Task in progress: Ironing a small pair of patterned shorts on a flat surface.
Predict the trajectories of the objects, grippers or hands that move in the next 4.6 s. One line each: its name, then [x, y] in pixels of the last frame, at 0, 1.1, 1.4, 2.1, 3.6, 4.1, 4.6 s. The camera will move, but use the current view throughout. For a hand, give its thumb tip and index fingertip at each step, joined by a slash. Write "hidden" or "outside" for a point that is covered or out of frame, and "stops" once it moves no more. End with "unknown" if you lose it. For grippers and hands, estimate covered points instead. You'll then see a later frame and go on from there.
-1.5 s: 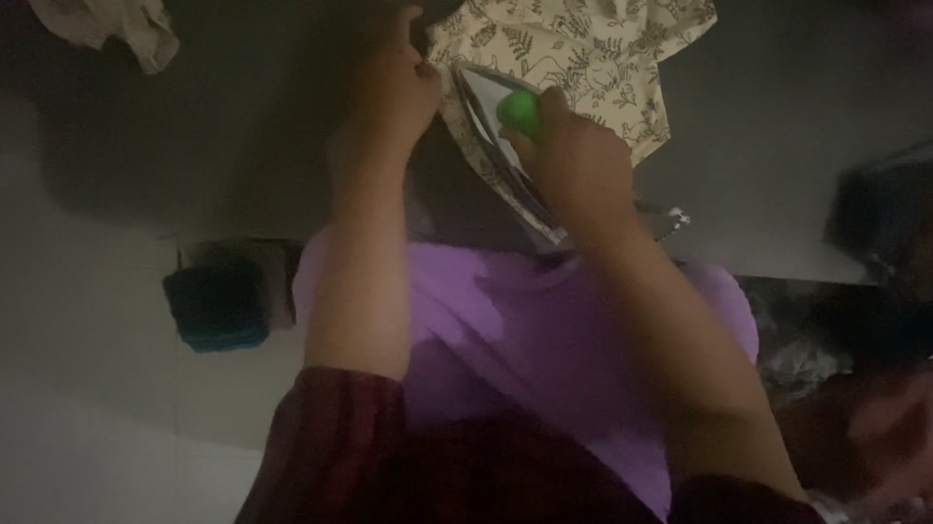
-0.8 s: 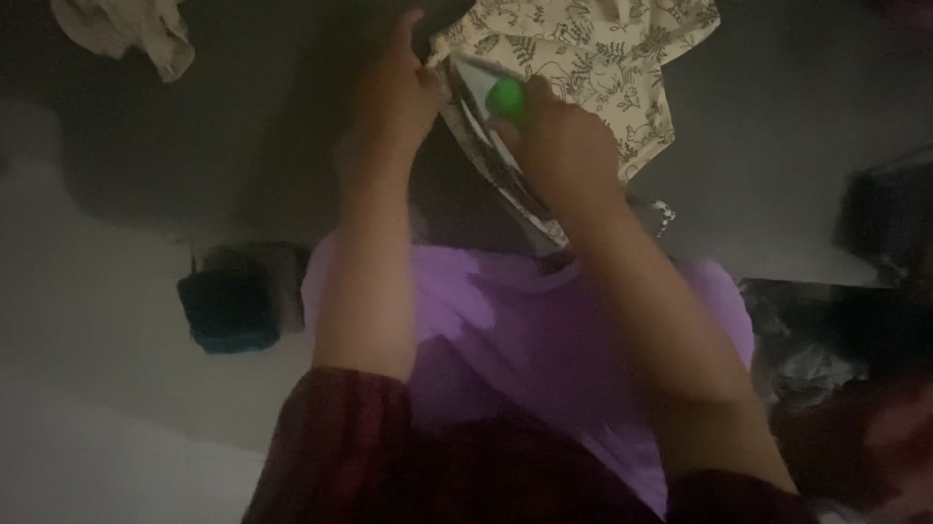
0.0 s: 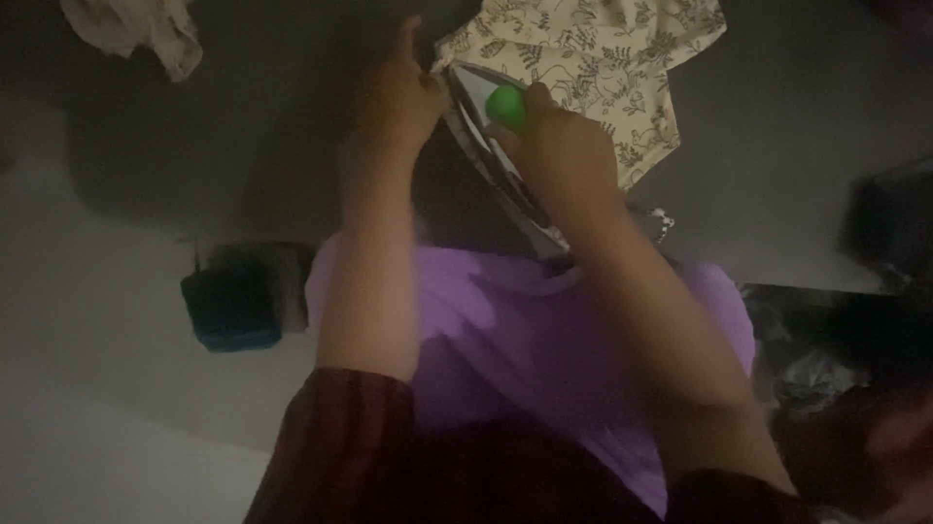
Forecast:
iron with green handle: [522, 140] [509, 148] [507, 160] [566, 124] [544, 138] stops
left hand: [430, 79]/[409, 17] [412, 67]/[398, 19] [414, 64]/[403, 25] [448, 70]/[444, 31] [434, 54]/[447, 31] [440, 49]/[452, 45] [441, 61]/[444, 29]
right hand: [490, 131]/[533, 102] [473, 142]/[510, 115] [471, 151]/[509, 131] [540, 108]/[584, 91] [518, 125]/[558, 101] [520, 129]/[560, 105] [520, 133]/[561, 106]

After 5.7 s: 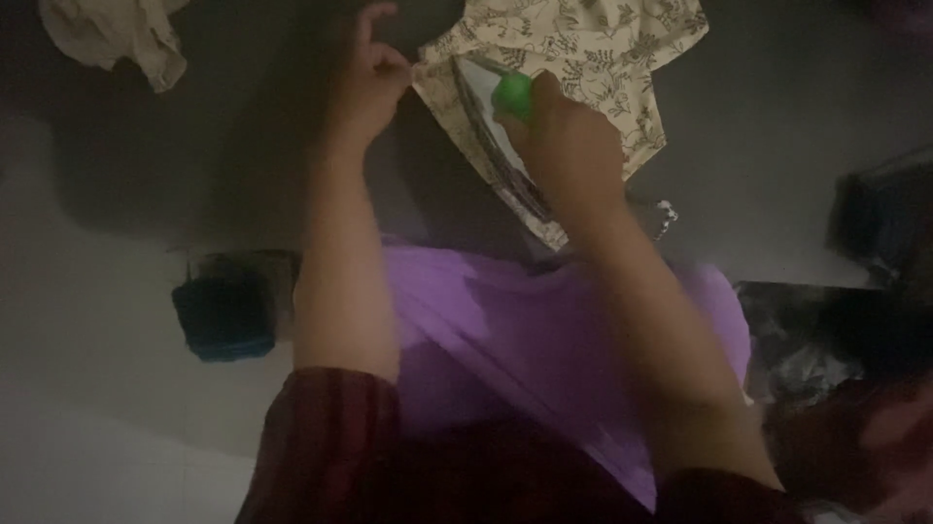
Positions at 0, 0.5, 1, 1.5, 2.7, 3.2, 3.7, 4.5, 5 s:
iron with green handle: [525, 131] [522, 129] [528, 142] [511, 150] [490, 150] [495, 161] [567, 143] [530, 139] [516, 123]
left hand: [411, 69]/[393, 8] [408, 63]/[392, 5] [410, 64]/[388, 6] [407, 71]/[394, 15] [400, 80]/[389, 21] [407, 72]/[397, 21] [452, 77]/[430, 44] [435, 60]/[417, 26] [429, 53]/[413, 20]
right hand: [499, 117]/[539, 101] [497, 114]/[536, 97] [508, 125]/[547, 101] [485, 141]/[516, 111] [454, 147]/[492, 124] [456, 161]/[497, 133] [547, 136]/[587, 110] [499, 131]/[534, 103] [489, 112]/[524, 87]

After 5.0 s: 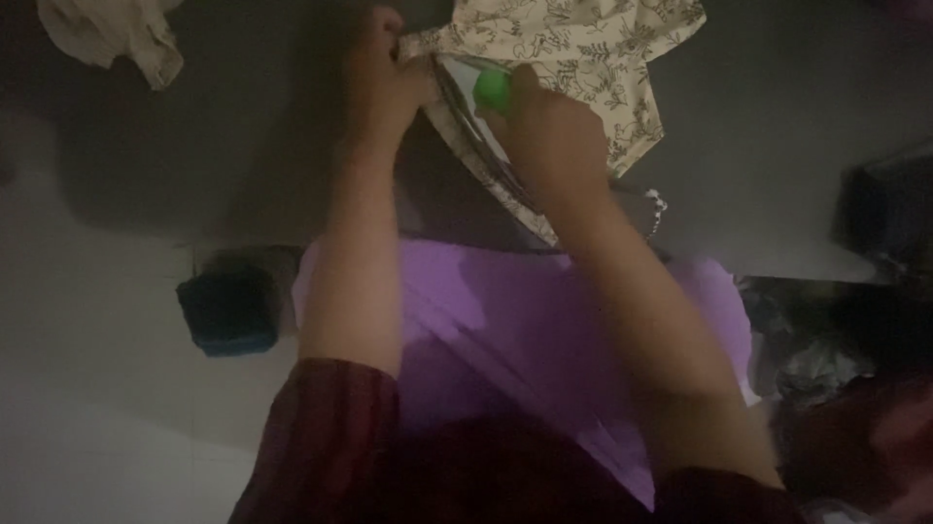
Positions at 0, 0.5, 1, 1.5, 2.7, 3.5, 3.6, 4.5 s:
iron with green handle: [509, 127] [521, 128] [544, 143] [558, 152] [559, 137] [562, 100] [563, 102] [637, 168]
cream leaf-patterned shorts: [554, 70] [548, 67] [543, 73] [557, 73] [575, 61] [567, 61] [568, 61] [533, 80]
left hand: [421, 57]/[404, 24] [413, 62]/[408, 36] [454, 42]/[432, 28] [479, 25]/outside outside [465, 2]/outside [465, 4]/outside [526, 86]/[539, 28]
right hand: [480, 116]/[516, 90] [494, 119]/[527, 95] [517, 131]/[552, 103] [528, 140]/[560, 113] [536, 122]/[575, 98] [536, 73]/[581, 55] [542, 72]/[587, 63] [618, 155]/[659, 133]

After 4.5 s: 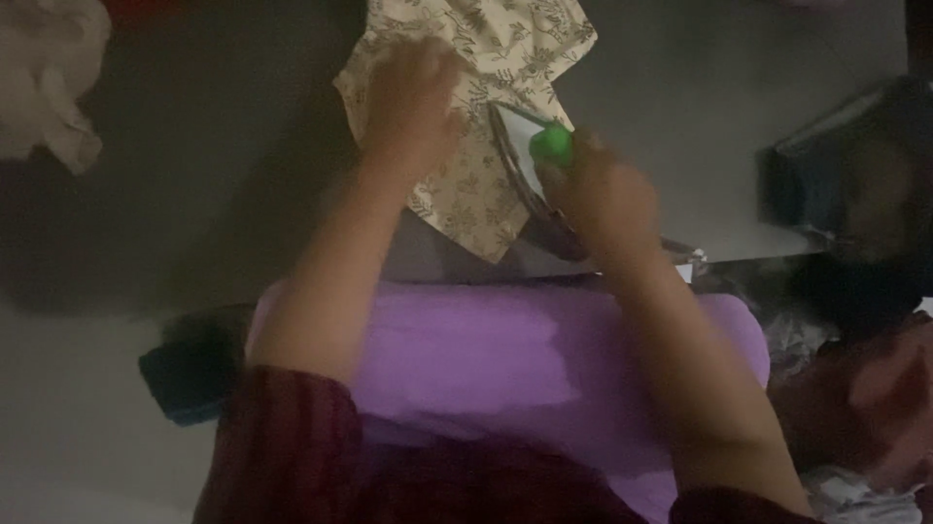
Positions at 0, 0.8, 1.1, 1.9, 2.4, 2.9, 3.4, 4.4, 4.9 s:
iron with green handle: [561, 173] [587, 166] [537, 182] [471, 196] [466, 191] [438, 193] [425, 186] [487, 218] [562, 161]
cream leaf-patterned shorts: [466, 96] [466, 96] [466, 96] [451, 127] [456, 123] [452, 128] [445, 130] [456, 145] [490, 137]
left hand: [452, 111]/[455, 57] [470, 158]/[452, 70] [420, 169]/[421, 110] [362, 154]/[357, 165] [359, 154]/[354, 162] [349, 153]/[350, 158] [340, 150]/[342, 157] [373, 135]/[362, 110] [485, 184]/[462, 118]
right hand: [542, 163]/[575, 139] [561, 160]/[591, 135] [508, 180]/[529, 152] [443, 196]/[475, 169] [435, 189]/[462, 156] [407, 192]/[439, 159] [395, 186]/[427, 154] [459, 221]/[486, 194] [540, 141]/[574, 122]

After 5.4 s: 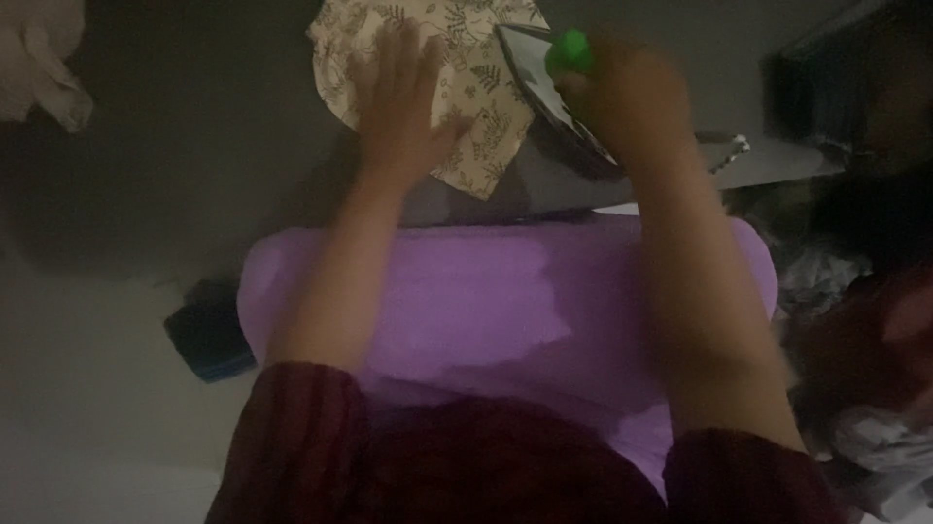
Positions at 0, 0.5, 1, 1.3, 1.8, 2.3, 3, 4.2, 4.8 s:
iron with green handle: [586, 87] [590, 77] [570, 105] [539, 113] [499, 130] [500, 150] [475, 79] [486, 59] [573, 72]
cream leaf-patterned shorts: [434, 38] [434, 38] [434, 38] [434, 38] [434, 38] [434, 38] [449, 12] [455, 12] [436, 18]
left hand: [471, 120]/[437, 35] [482, 127]/[452, 37] [466, 155]/[428, 18] [422, 95]/outside [403, 70]/[344, 13] [339, 39]/outside [331, 27]/[309, 8] [322, 17]/[311, 14] [479, 113]/[456, 32]
right hand: [558, 75]/[589, 46] [570, 60]/[598, 32] [538, 105]/[565, 66] [497, 136]/[525, 93] [458, 177]/[481, 120] [458, 198]/[479, 149] [434, 76]/[472, 36] [452, 51]/[493, 21] [546, 58]/[580, 33]

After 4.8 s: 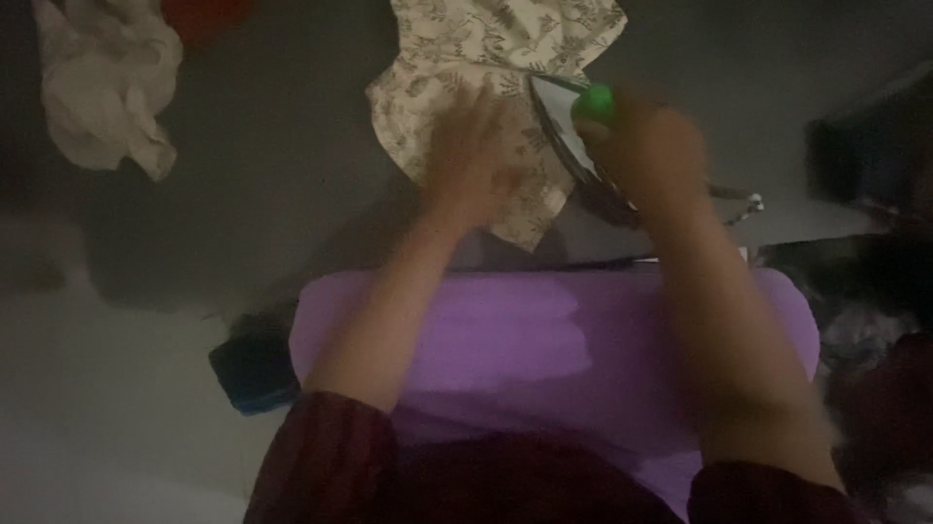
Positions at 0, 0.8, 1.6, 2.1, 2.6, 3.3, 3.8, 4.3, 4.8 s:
iron with green handle: [604, 137] [642, 139] [543, 164] [473, 166] [449, 155] [462, 177] [530, 184] [637, 133] [615, 129]
left hand: [515, 169]/[499, 100] [526, 184]/[496, 101] [383, 102]/[358, 68] [369, 127]/[362, 134] [353, 113]/[350, 122] [363, 109]/[353, 125] [395, 103]/[361, 68] [529, 180]/[503, 96] [523, 169]/[496, 89]
right hand: [580, 125]/[610, 104] [612, 126]/[643, 98] [512, 170]/[544, 137] [439, 168]/[472, 136] [414, 152]/[443, 120] [422, 182]/[448, 147] [490, 190]/[516, 156] [598, 112]/[632, 97] [576, 120]/[605, 97]

